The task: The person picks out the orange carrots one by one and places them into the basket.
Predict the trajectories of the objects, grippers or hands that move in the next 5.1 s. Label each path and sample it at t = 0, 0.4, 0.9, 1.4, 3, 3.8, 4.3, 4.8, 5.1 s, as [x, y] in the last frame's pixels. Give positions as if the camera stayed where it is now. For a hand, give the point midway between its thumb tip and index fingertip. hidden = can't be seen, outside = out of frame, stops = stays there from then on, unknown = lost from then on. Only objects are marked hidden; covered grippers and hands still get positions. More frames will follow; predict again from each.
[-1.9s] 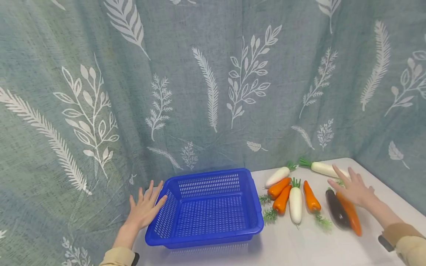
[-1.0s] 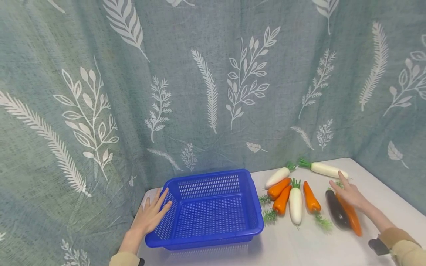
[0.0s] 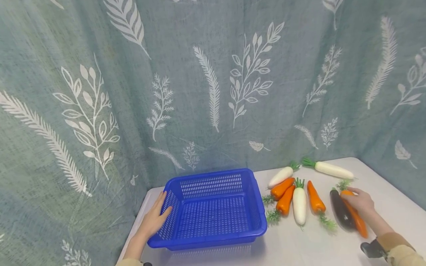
long orange carrot: [356, 214] [355, 214] [354, 213] [354, 213] [356, 198] [334, 196] [320, 195] [301, 195] [290, 195]
right hand: [334, 190] [336, 191] [336, 191] [337, 191] [342, 176] unknown

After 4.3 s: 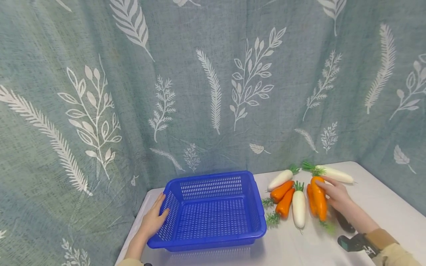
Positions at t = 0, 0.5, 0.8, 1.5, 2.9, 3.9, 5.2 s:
long orange carrot: [319, 198] [300, 198] [289, 198] [265, 197] [229, 206] [222, 215] hidden
right hand: [307, 176] [287, 177] [278, 177] [257, 177] [225, 185] [218, 196] unknown

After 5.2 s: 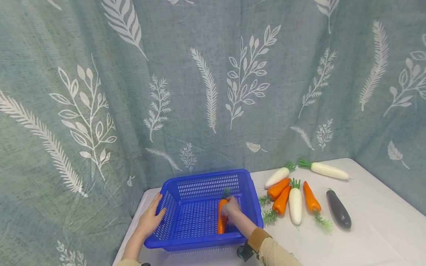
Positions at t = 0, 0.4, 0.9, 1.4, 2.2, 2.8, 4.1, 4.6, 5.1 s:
long orange carrot: hidden [212, 216] [207, 217] [204, 218] stops

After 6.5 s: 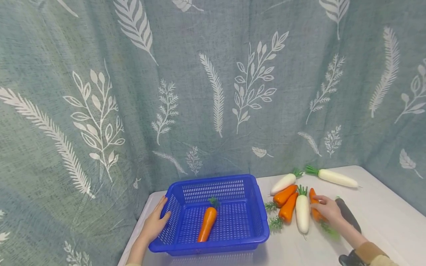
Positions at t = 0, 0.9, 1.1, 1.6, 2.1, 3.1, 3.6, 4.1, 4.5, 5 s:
short orange carrot: [315, 205] [314, 205] [314, 205] [315, 206] [316, 203] [309, 193] [301, 194] [293, 194] [285, 195] [275, 193]
right hand: [302, 199] [300, 200] [300, 200] [301, 199] [303, 195] [296, 184] [287, 185] [278, 185] [270, 186] [263, 184]

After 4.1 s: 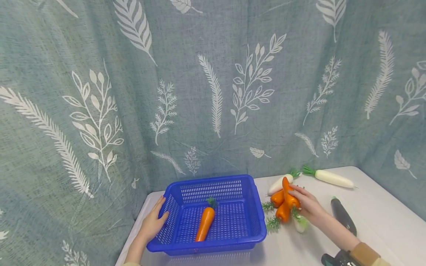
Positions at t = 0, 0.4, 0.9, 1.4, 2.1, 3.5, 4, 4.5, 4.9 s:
short orange carrot: [290, 194] [281, 194] [272, 193] [262, 191] [245, 192] [228, 202] [220, 205] [222, 213] [221, 218]
right hand: [276, 185] [268, 186] [260, 184] [252, 181] [236, 184] [219, 193] [212, 195] [212, 202] [210, 209]

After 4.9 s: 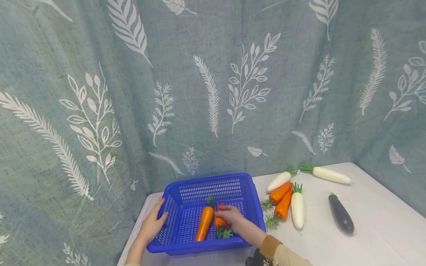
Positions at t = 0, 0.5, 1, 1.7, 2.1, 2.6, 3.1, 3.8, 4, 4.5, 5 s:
short orange carrot: [220, 217] [219, 219] [215, 221] [211, 222] stops
right hand: [209, 208] [206, 212] [207, 215] [204, 221] [202, 221] [204, 217] [204, 215] [204, 211] [204, 209] [207, 205] [213, 200]

